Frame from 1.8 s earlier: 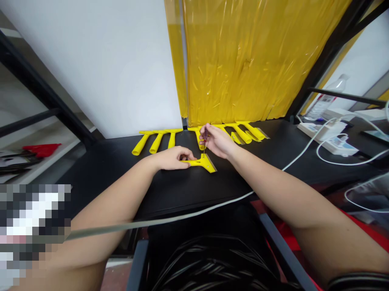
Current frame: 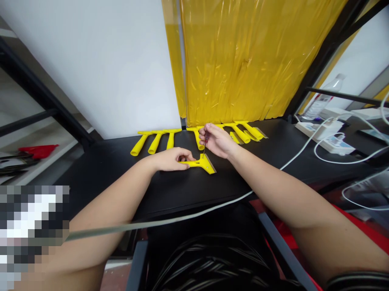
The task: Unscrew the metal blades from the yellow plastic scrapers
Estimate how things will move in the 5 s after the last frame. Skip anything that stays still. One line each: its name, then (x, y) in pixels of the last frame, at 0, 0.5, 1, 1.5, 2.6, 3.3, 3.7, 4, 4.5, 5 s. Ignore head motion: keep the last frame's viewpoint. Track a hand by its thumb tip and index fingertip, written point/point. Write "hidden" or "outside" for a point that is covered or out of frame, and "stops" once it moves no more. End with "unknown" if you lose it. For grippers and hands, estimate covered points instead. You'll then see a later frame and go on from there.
small screwdriver: (205, 142) (205, 142) (206, 143) (211, 139) (206, 152) stops
right hand: (204, 122)/(208, 130) (203, 124)/(205, 131) (203, 122)/(203, 131) (212, 116)/(213, 129) (204, 141)/(198, 144) (201, 134)/(205, 144) (204, 135)/(204, 146) (202, 135)/(205, 148) (201, 134)/(202, 148) (200, 130)/(203, 145)

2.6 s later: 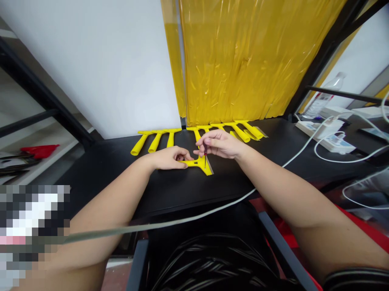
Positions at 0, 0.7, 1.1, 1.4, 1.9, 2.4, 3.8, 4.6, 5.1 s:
small screwdriver: (206, 151) (206, 152) (207, 152) (206, 152) (206, 152) (208, 151) (216, 140) (225, 157) (226, 154)
yellow plastic scraper: (195, 163) (195, 162) (195, 163) (195, 162) (195, 162) (195, 162) (195, 162) (193, 157) (192, 156)
left hand: (188, 169)/(192, 164) (189, 168)/(191, 163) (188, 168)/(191, 164) (188, 168)/(191, 163) (188, 168)/(191, 163) (188, 168)/(191, 163) (188, 167)/(192, 162) (186, 164)/(189, 157) (183, 162)/(188, 155)
right hand: (204, 140)/(198, 143) (201, 133)/(204, 144) (204, 134)/(204, 145) (201, 135)/(205, 147) (201, 133)/(202, 148) (200, 129)/(203, 144) (212, 117)/(206, 131) (206, 158)/(208, 155) (204, 152)/(206, 152)

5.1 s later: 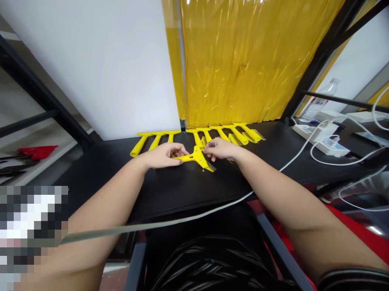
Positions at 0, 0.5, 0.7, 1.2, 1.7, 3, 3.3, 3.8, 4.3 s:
small screwdriver: (225, 156) (215, 156) (216, 156) (216, 153) (216, 158) stops
yellow plastic scraper: (191, 158) (192, 156) (191, 154) (179, 146) (175, 146) (185, 150) (187, 149) (175, 143) (191, 153)
left hand: (182, 164)/(187, 158) (186, 162)/(188, 158) (185, 160)/(188, 157) (172, 153)/(176, 147) (169, 152)/(172, 146) (178, 156)/(184, 151) (181, 155)/(183, 152) (173, 150)/(175, 143) (199, 147)/(191, 141)
right hand: (203, 154)/(205, 154) (198, 150)/(199, 142) (197, 148)/(199, 146) (202, 157)/(202, 156) (204, 167)/(202, 161) (197, 157)/(198, 148) (196, 155)/(197, 152) (201, 164)/(202, 162) (191, 142)/(197, 145)

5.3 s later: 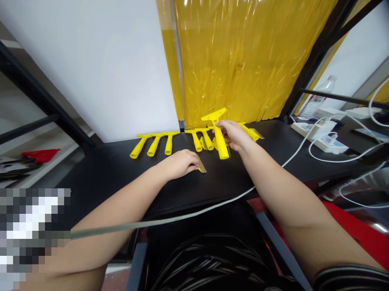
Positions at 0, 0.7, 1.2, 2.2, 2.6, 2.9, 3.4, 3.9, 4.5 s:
yellow plastic scraper: (218, 133) (219, 132) (218, 132) (210, 138) (183, 137) (175, 141) (181, 140) stops
metal blade with yellow clamp strip: (201, 166) (191, 147) stops
yellow plastic scraper: (169, 142) (169, 142) (169, 142) (169, 142) (169, 142) (169, 142) (169, 142) (168, 144) (155, 143)
left hand: (197, 167)/(200, 170) (187, 150)/(188, 152) (183, 149)/(185, 148) (196, 139)/(195, 142) (190, 147)/(183, 140) (182, 145)/(176, 143) (184, 144)/(181, 142) (174, 140)/(170, 138) (162, 139)/(157, 136)
right hand: (216, 125)/(218, 126) (215, 125)/(217, 127) (214, 126)/(216, 127) (207, 130)/(212, 131) (197, 142)/(197, 140) (199, 151)/(195, 147) (200, 151)/(196, 146) (199, 146)/(198, 141) (209, 135)/(213, 133)

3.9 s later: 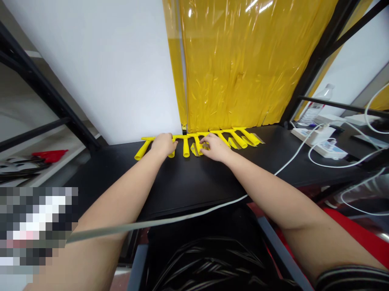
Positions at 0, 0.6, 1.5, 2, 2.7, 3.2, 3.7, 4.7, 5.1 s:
small screwdriver: hidden hidden (231, 152) (230, 149) (220, 154) (210, 145) (205, 148) stops
yellow plastic scraper: (173, 146) (161, 146) (200, 151) (201, 165) (191, 171) (194, 169) (197, 168) stops
left hand: (178, 143)/(173, 141) (166, 142)/(161, 139) (194, 161)/(199, 150) (193, 156)/(191, 149) (197, 175)/(200, 166) (195, 174)/(195, 168) (198, 175)/(196, 170) stops
right hand: (202, 149)/(201, 144) (212, 139)/(215, 137) (214, 133)/(214, 133) (219, 154)/(215, 147) (210, 164)/(211, 158) (208, 138)/(210, 136) (202, 142)/(207, 139) (201, 141)/(205, 137) (201, 139)/(200, 140)

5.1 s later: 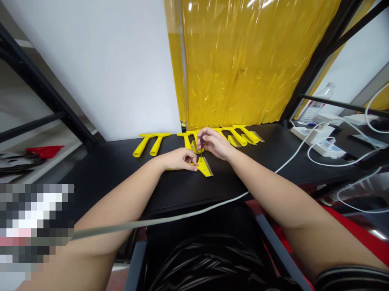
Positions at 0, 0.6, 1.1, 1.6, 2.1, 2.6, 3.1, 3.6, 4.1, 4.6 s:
small screwdriver: (201, 146) (203, 147) (204, 146) (205, 147) (203, 146) (204, 146) (205, 146) (203, 147) (208, 146) (211, 153)
right hand: (200, 136)/(200, 137) (202, 127)/(206, 136) (203, 126)/(204, 137) (203, 127)/(201, 137) (202, 129)/(205, 136) (202, 128)/(202, 136) (202, 127)/(202, 134) (200, 130)/(204, 136) (206, 130)/(208, 137) (211, 138)/(216, 143)

